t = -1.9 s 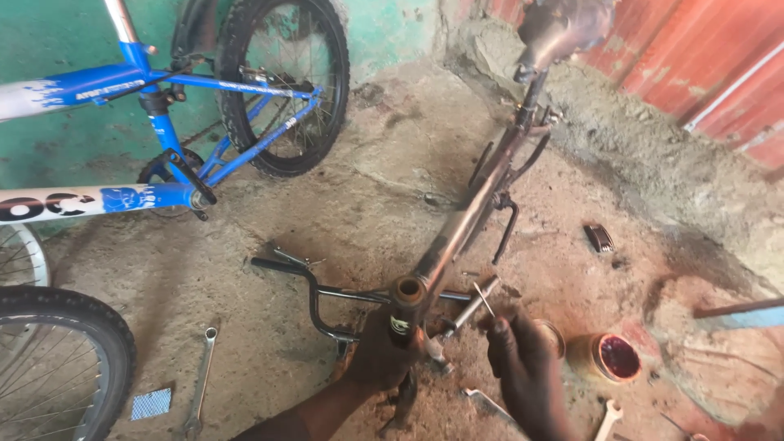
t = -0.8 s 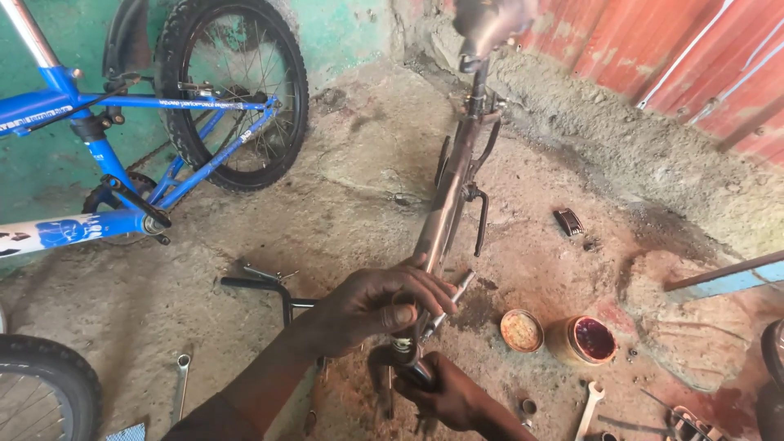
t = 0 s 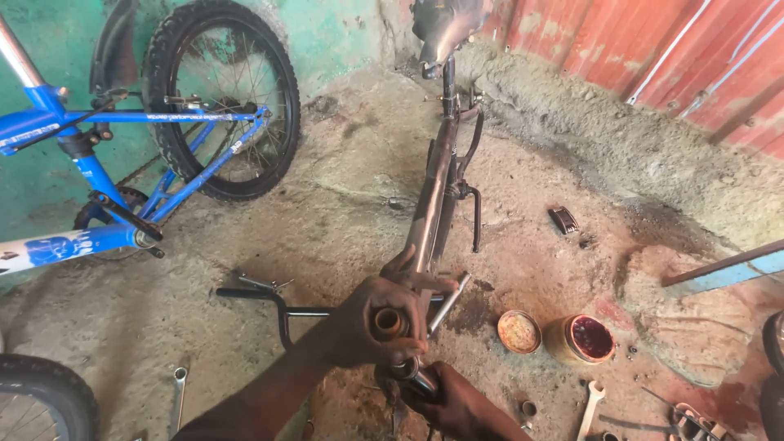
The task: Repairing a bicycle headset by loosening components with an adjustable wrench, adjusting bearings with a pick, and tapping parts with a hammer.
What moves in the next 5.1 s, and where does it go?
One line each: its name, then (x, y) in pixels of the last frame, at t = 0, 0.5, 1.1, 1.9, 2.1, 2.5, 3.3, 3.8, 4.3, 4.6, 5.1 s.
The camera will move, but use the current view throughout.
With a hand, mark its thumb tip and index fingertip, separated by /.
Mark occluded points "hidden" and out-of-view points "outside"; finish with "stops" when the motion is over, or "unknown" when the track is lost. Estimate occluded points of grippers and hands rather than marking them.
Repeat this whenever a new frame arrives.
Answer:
dark bicycle frame with saddle: (435, 198) (448, 202) (452, 195) (495, 203) (500, 208) (472, 209) (462, 213) (454, 215) (443, 205) (426, 198) (417, 204)
black bicycle fork: (416, 382) (423, 382) (423, 382) (455, 406) (445, 399) (425, 385) (407, 390) (396, 397) (411, 388) (397, 397) (390, 397)
thin metal headset washer: (387, 322) (415, 329) (416, 334) (522, 365) (524, 363) (467, 350) (426, 338) (407, 326) (384, 303) (365, 311) (349, 315)
threaded headset bearing race: (387, 326) (414, 331) (413, 335) (513, 363) (515, 362) (458, 349) (419, 338) (400, 327) (378, 306) (364, 316) (352, 320)
left hand: (423, 357)/(411, 350) (437, 343)/(423, 348) (435, 310)/(423, 313) (511, 337)/(500, 339) (507, 328)/(494, 327) (457, 360)/(441, 358) (429, 366)/(414, 355) (411, 337)/(394, 335) (398, 328)/(380, 316) (409, 343)/(385, 325) (359, 341)/(368, 307)
right hand: (408, 406)/(412, 406) (413, 404)/(428, 409) (412, 397)/(413, 406) (443, 399)/(446, 408) (438, 404)/(443, 401) (421, 408)/(424, 415) (393, 405)/(400, 409) (398, 440)/(387, 408) (418, 409)/(405, 397) (462, 368)/(467, 356) (450, 349)/(443, 329)

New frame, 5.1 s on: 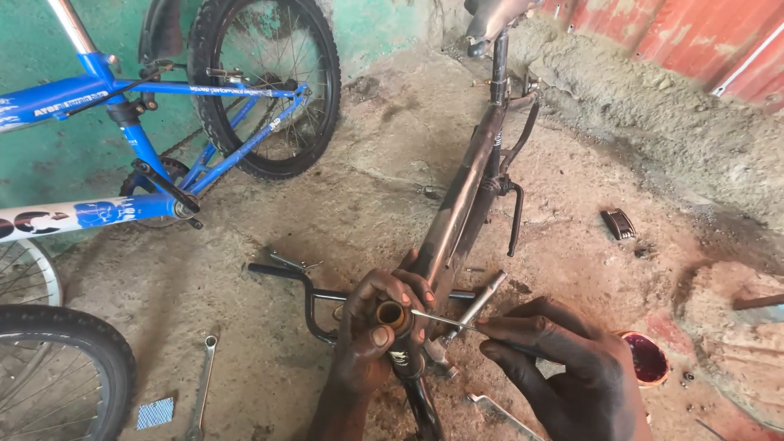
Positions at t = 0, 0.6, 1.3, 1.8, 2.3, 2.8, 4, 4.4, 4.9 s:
dark bicycle frame with saddle: (466, 196) (467, 192) (448, 168) (424, 168) (422, 175) (443, 193) (472, 190) stops
black bicycle fork: (420, 402) (424, 396) (398, 403) (381, 403) (377, 405) (397, 404) (429, 410) stops
thin pick with black handle: (484, 328) (482, 339) (422, 251) (406, 246) (406, 249) (459, 273) (463, 284) (496, 278) (486, 279)
thin metal headset washer: (391, 316) (394, 313) (379, 314) (376, 311) (367, 312) (383, 312) (412, 321) (431, 324) (423, 322)
threaded headset bearing race: (392, 320) (395, 317) (379, 317) (376, 315) (367, 315) (383, 316) (412, 325) (431, 328) (423, 326)
left hand: (391, 338)/(403, 302) (394, 329)/(406, 300) (380, 332)/(392, 302) (371, 327)/(388, 303) (369, 325)/(380, 293) (382, 329)/(394, 291) (454, 325)/(446, 324) (476, 330)/(464, 319) (468, 327)/(456, 320)
right hand: (487, 357)/(481, 334) (491, 360)/(484, 348) (412, 257)/(404, 215) (395, 244)/(394, 204) (405, 261)/(396, 257) (488, 259)/(488, 245) (507, 227)/(490, 252) (552, 243)/(522, 258) (536, 240)/(507, 261)

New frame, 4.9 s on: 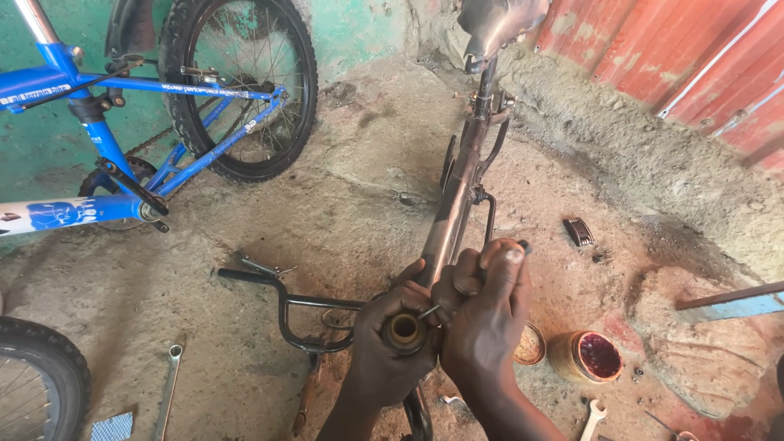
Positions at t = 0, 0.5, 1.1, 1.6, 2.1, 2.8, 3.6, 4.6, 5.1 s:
dark bicycle frame with saddle: (457, 198) (462, 192) (423, 184) (430, 193) (428, 194) (433, 197) (444, 191) (435, 196) (423, 198)
black bicycle fork: (416, 414) (416, 407) (378, 395) (384, 404) (386, 410) (392, 394) (404, 400) (381, 409) (373, 407)
thin pick with black handle: (466, 287) (473, 274) (408, 292) (399, 288) (408, 292) (388, 272) (409, 287) (406, 298) (401, 317)
steel claw hammer: (394, 328) (394, 328) (394, 328) (394, 328) (394, 328) (394, 328) (474, 349) hidden hidden
left hand: (447, 333)/(436, 326) (436, 334)/(432, 311) (349, 326)/(344, 294) (372, 343)/(348, 314) (376, 345)/(351, 315) (365, 276)/(374, 306) (396, 302)/(387, 318) (388, 316)/(380, 321) (380, 330)/(375, 328)
right hand: (512, 248)/(485, 269) (542, 251)/(501, 260) (410, 294)/(403, 280) (401, 282)/(402, 288) (398, 292)/(403, 299) (455, 300)/(452, 294) (429, 365)/(422, 357) (531, 315)/(576, 293) (567, 352)/(625, 312)

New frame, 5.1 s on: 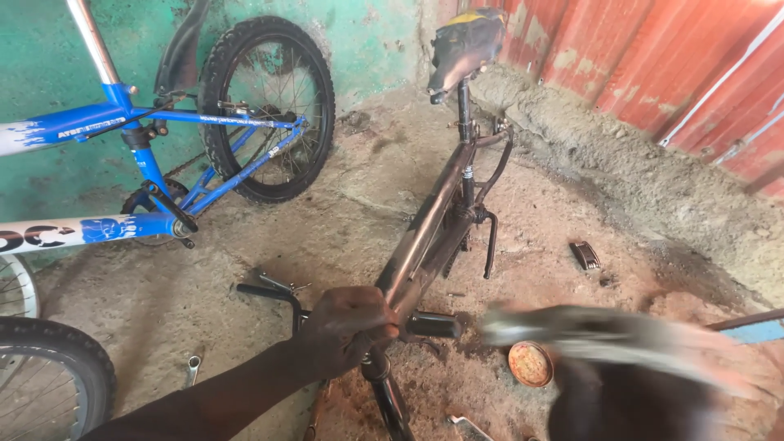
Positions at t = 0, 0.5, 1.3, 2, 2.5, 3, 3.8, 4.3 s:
dark bicycle frame with saddle: (437, 218) (438, 222) (445, 218) (456, 226) (416, 218) stops
black bicycle fork: (390, 404) (394, 415) (399, 415) (416, 401) (379, 388) (375, 394) (370, 402) (371, 402)
thin pick with black handle: (416, 323) (429, 352) (430, 375) (456, 359) (473, 349) (400, 306) (393, 318) (393, 329)
steel claw hammer: (606, 343) hidden (523, 410) outside hidden hidden hidden hidden
thin metal headset washer: hidden hidden hidden hidden hidden (320, 301) (338, 312) (344, 315)
threaded headset bearing race: hidden hidden hidden hidden hidden (323, 306) (341, 317) (347, 320)
left hand: (397, 334)/(392, 334) (414, 348)/(410, 343) (376, 300)/(399, 306) (394, 302)/(405, 308) (339, 313)/(342, 292) (324, 321)/(332, 284) (344, 337)/(350, 304) (349, 340)/(354, 307)
right hand: (566, 357)/(616, 320) (473, 381)/(467, 320) (472, 395)/(476, 413) outside/(450, 430) (500, 353)/(483, 345) (403, 331)/(405, 306) (405, 334)/(403, 320) (404, 345)/(405, 337)

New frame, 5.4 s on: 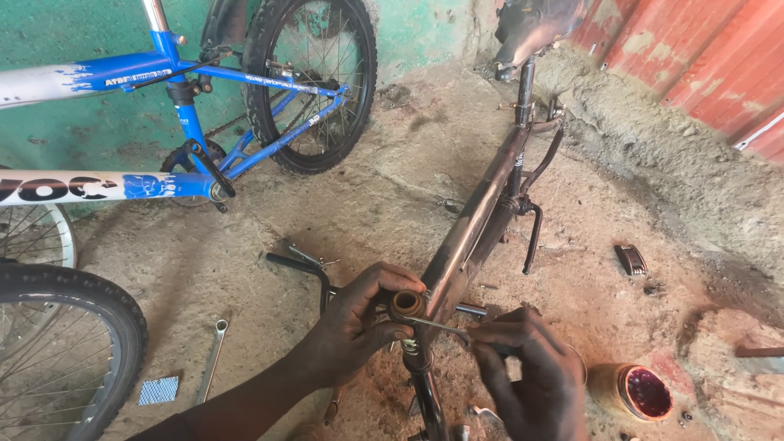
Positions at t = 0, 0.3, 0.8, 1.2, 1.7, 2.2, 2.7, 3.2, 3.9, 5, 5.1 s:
dark bicycle frame with saddle: (481, 208) (476, 208) (473, 212) (501, 214) (495, 216) (490, 217) (490, 215) (491, 224) (469, 218) (510, 207) (509, 209)
black bicycle fork: (428, 402) (426, 405) (424, 399) (432, 406) (437, 410) (437, 411) (435, 410) (436, 401) (433, 385) (457, 391) (460, 396)
thin pick with black handle: (463, 333) (441, 351) (512, 353) (507, 392) (500, 439) stops
thin metal headset washer: (407, 303) (414, 306) (396, 299) (401, 304) (416, 311) (409, 296) hidden hidden hidden (503, 397) (503, 397)
threaded headset bearing race: (407, 307) (411, 311) (420, 316) (420, 316) (420, 316) (420, 316) (420, 316) (420, 316) (364, 282) (453, 314) (460, 321)
left hand: (414, 335)/(415, 297) (416, 337)/(418, 297) (400, 319)/(409, 292) (420, 322)/(423, 300) (438, 331)/(457, 294) (417, 296)/(432, 305) (376, 361)/(396, 355) (400, 362)/(417, 363) (359, 272)/(377, 269) (474, 326)/(460, 319) (481, 343)/(467, 338)
right hand: (473, 350)/(472, 343) (453, 369)/(447, 366) (518, 374)/(513, 363) (441, 394)/(431, 392) (461, 393)/(416, 406) (455, 393)/(413, 422) (455, 393)/(416, 411) (469, 371)/(426, 369) (458, 380)/(448, 375) (455, 400)/(452, 412) (459, 403)/(451, 415)

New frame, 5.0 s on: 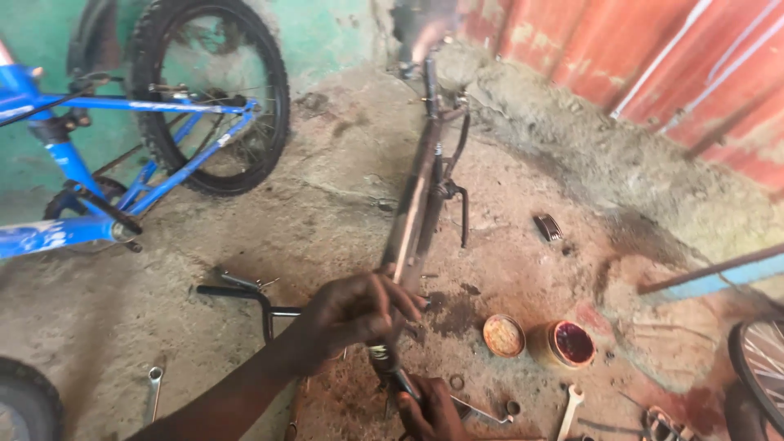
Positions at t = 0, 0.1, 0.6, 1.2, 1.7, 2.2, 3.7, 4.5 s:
dark bicycle frame with saddle: (419, 202) (417, 204) (421, 202) (446, 210) (436, 210) (440, 196) (431, 220) (425, 231)
black bicycle fork: (402, 388) (405, 393) (408, 390) (418, 395) (410, 386) (415, 398) (409, 372) (388, 395)
threaded headset bearing race: (371, 316) (374, 323) (376, 326) (402, 327) (383, 315) (394, 328) hidden hidden
left hand: (389, 325)/(375, 321) (390, 341)/(380, 339) (385, 324)/(397, 295) (407, 305)/(400, 277) (396, 334)/(340, 341) (431, 361)/(429, 358) (430, 338)/(451, 336) (393, 369)/(398, 374)
right hand: (399, 399)/(400, 410) (403, 401)/(400, 413) (404, 396)/(395, 400) (408, 400)/(406, 415) (393, 396)/(412, 419) (400, 411)/(416, 426) (439, 329)/(455, 330) (430, 349)/(452, 346)

